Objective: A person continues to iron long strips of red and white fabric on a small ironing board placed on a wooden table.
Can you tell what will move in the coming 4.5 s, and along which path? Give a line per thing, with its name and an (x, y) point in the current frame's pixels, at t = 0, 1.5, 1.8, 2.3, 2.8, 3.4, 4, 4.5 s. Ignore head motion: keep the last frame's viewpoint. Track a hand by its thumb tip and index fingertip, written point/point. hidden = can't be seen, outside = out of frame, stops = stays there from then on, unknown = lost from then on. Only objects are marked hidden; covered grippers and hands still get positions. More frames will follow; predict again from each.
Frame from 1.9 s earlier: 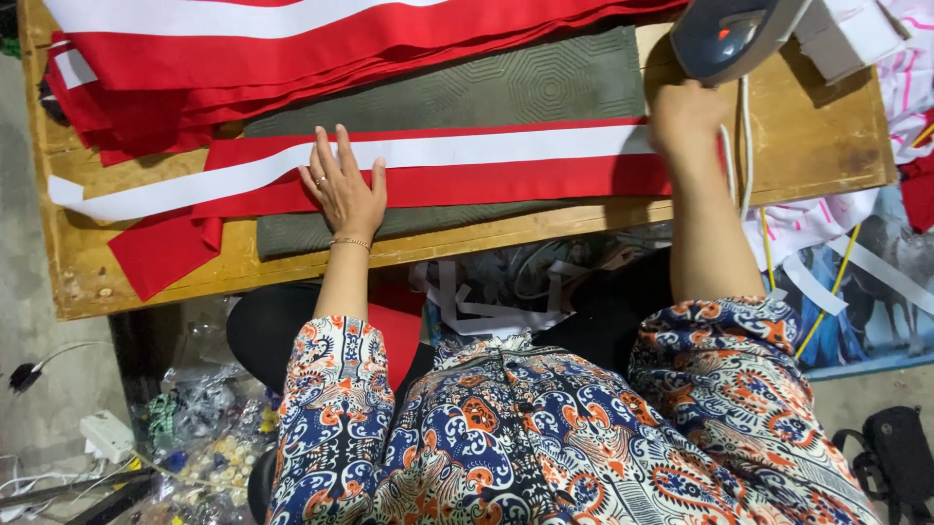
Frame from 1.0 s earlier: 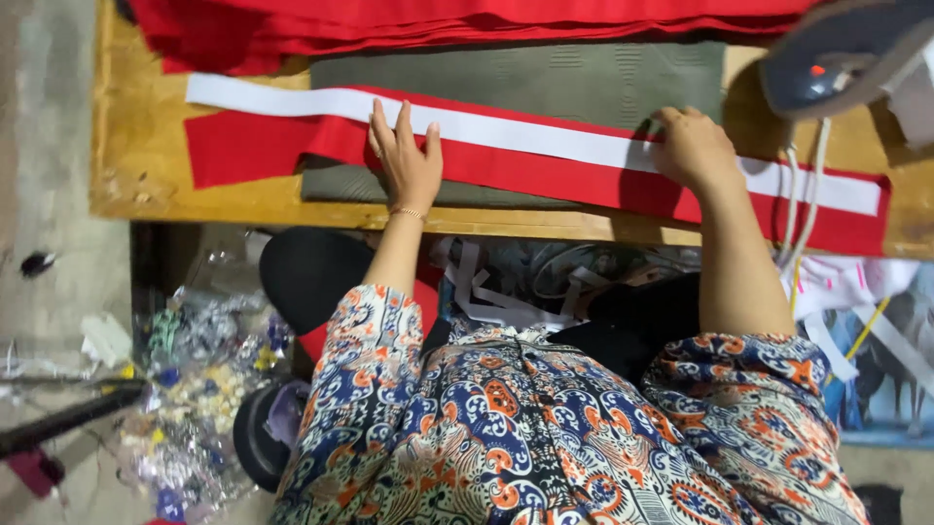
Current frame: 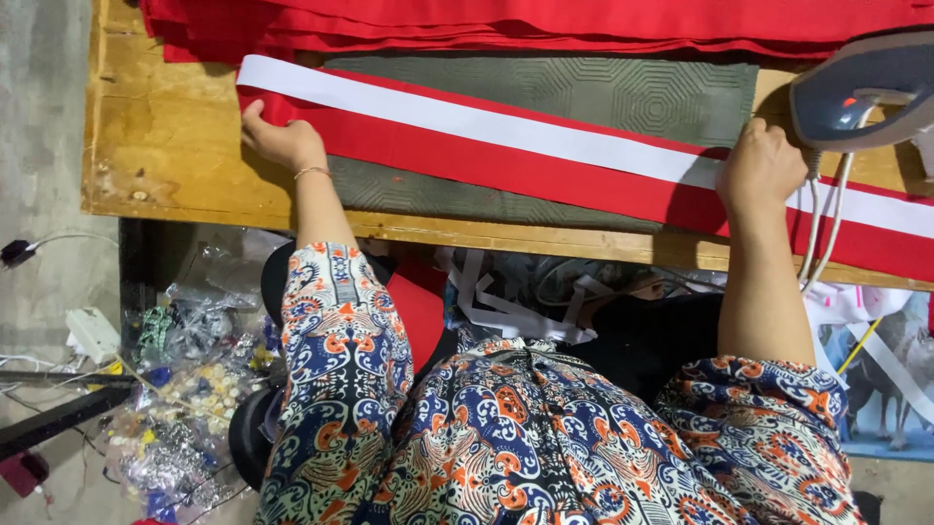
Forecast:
red fabric strip with white band: (584, 160) (565, 147) (569, 153) (568, 156) (576, 152) stops
blue and white electric iron: (867, 93) (867, 93) (867, 93) (867, 93) (867, 93) (867, 93) (933, 29) (688, 171)
left hand: (286, 129)/(262, 99) (264, 78)/(250, 87) (260, 100)/(234, 96) (251, 116)/(230, 94) (605, 169)/(608, 138) (562, 170)/(546, 132) (539, 163)/(530, 137) (525, 160)/(509, 132)
right hand: (744, 159)/(750, 144) (598, 180)/(603, 128) (600, 184)/(621, 133) (620, 179)/(657, 134) (597, 200)/(638, 149) (670, 171)/(705, 126) (904, 71)/outside (663, 163)/(705, 140)

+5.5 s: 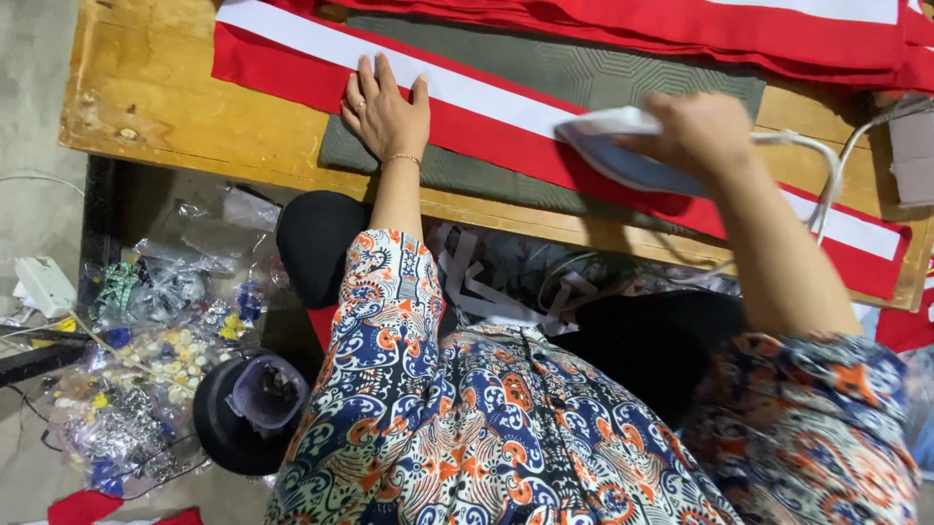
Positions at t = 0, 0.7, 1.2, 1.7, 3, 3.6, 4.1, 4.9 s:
blue and white electric iron: (642, 150) (546, 107) (647, 136) (627, 143) (728, 173) (556, 98) (629, 142) (527, 104)
right hand: (615, 140)/(661, 122) (518, 100)/(555, 65) (616, 122)/(663, 108) (604, 139)/(651, 116) (709, 163)/(766, 147) (522, 81)/(568, 64) (603, 131)/(648, 109) (493, 86)/(533, 69)

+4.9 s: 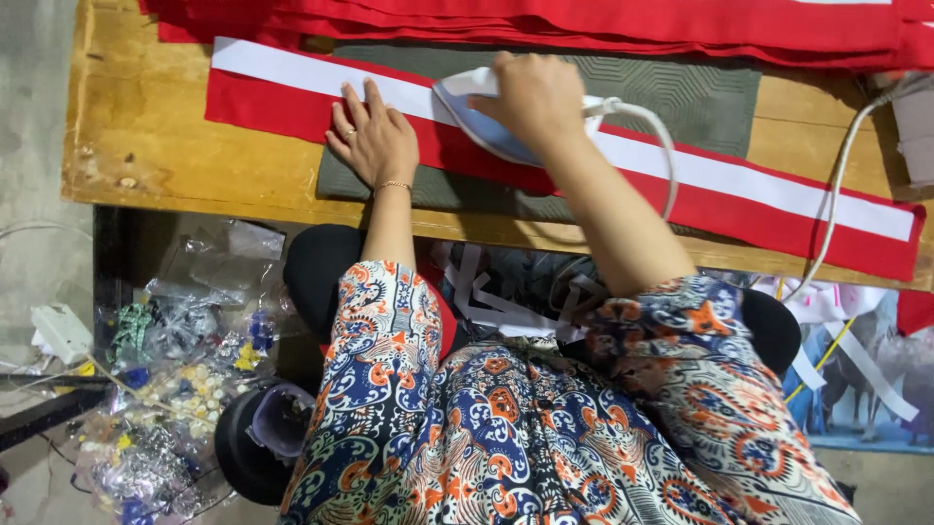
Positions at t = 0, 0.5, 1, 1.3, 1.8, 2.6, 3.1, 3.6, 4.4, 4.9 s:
blue and white electric iron: (508, 117) (696, 171) (579, 142) (530, 132) (498, 104) (501, 118) (709, 166) (584, 138) (757, 179) (565, 142)
right hand: (472, 102)/(511, 82) (674, 167)/(729, 143) (553, 136)/(598, 108) (505, 127)/(533, 83) (462, 92)/(500, 67) (468, 104)/(507, 77) (680, 150)/(735, 134) (549, 132)/(592, 109) (732, 162)/(788, 151) (532, 139)/(569, 107)

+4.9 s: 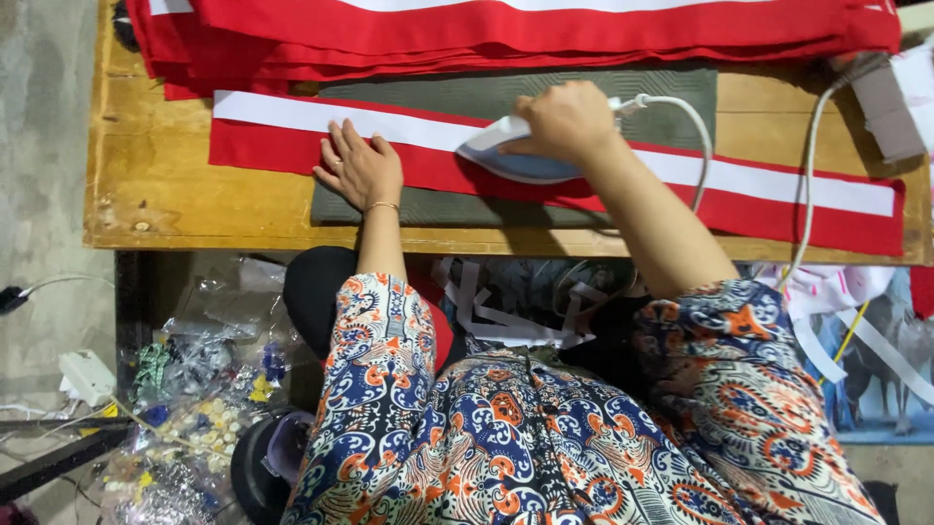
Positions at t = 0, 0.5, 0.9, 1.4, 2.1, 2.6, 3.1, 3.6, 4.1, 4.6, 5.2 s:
blue and white electric iron: (531, 149) (448, 126) (445, 117) (450, 117) (461, 137) (473, 121) (474, 120) (474, 119) (477, 110) (584, 148) (562, 146)
right hand: (499, 150)/(531, 117) (411, 122)/(441, 92) (406, 114)/(438, 85) (410, 114)/(444, 87) (424, 136)/(456, 103) (437, 116)/(467, 86) (440, 117)/(473, 86) (441, 116)/(469, 81) (440, 107)/(470, 77) (552, 146)/(589, 120) (528, 145)/(570, 117)

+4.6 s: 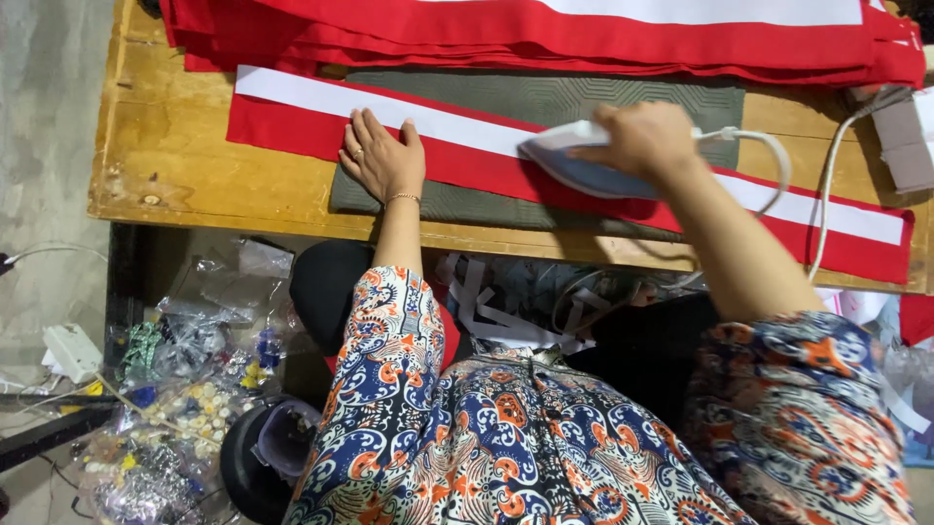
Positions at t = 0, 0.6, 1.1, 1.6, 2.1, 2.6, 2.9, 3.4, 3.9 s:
blue and white electric iron: (601, 159) (580, 155) (491, 135) (674, 169) (521, 144) (549, 154) (671, 171) (556, 160) (639, 160)
left hand: (406, 123)/(364, 110) (391, 125)/(367, 108) (385, 127)/(358, 110) (398, 121)/(376, 101) (375, 128)/(354, 111) (394, 126)/(361, 112) (400, 123)/(367, 105) (410, 123)/(373, 101) (389, 135)/(371, 116)
right hand: (571, 155)/(609, 131) (547, 152)/(590, 127) (453, 127)/(485, 95) (650, 166)/(701, 143) (485, 142)/(523, 116) (519, 150)/(557, 122) (639, 158)/(690, 140) (513, 145)/(562, 132) (606, 140)/(652, 134)

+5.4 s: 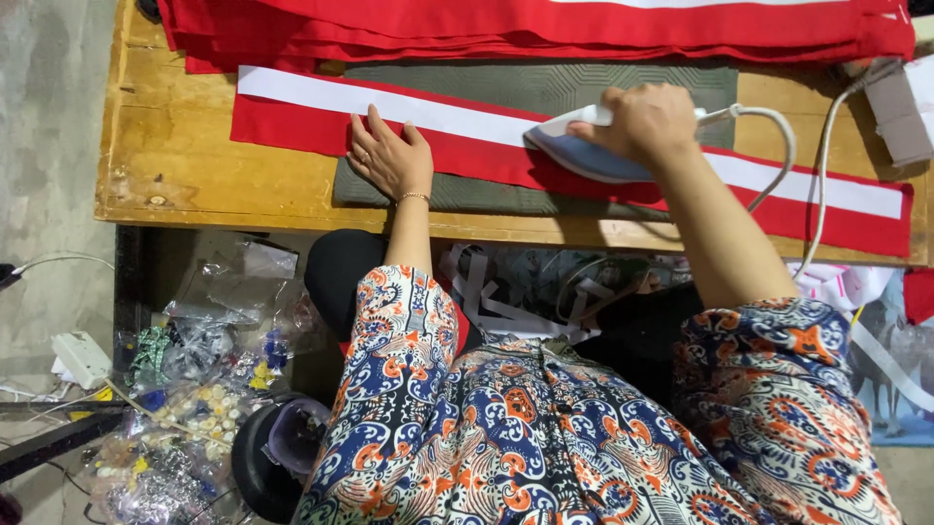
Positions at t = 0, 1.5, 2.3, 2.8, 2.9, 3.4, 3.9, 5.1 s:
blue and white electric iron: (606, 144) (527, 117) (575, 161) (455, 120) (450, 120) (653, 161) (524, 140) (678, 162)
left hand: (405, 123)/(371, 107) (381, 125)/(366, 109) (392, 128)/(377, 115) (382, 136)/(369, 116) (380, 136)/(367, 116) (409, 124)/(367, 109) (389, 125)/(365, 112) (386, 124)/(367, 113)
right hand: (565, 127)/(612, 113) (484, 90)/(530, 85) (541, 154)/(578, 132) (410, 114)/(449, 93) (402, 111)/(440, 92) (622, 147)/(660, 134) (484, 129)/(528, 115) (648, 145)/(702, 135)

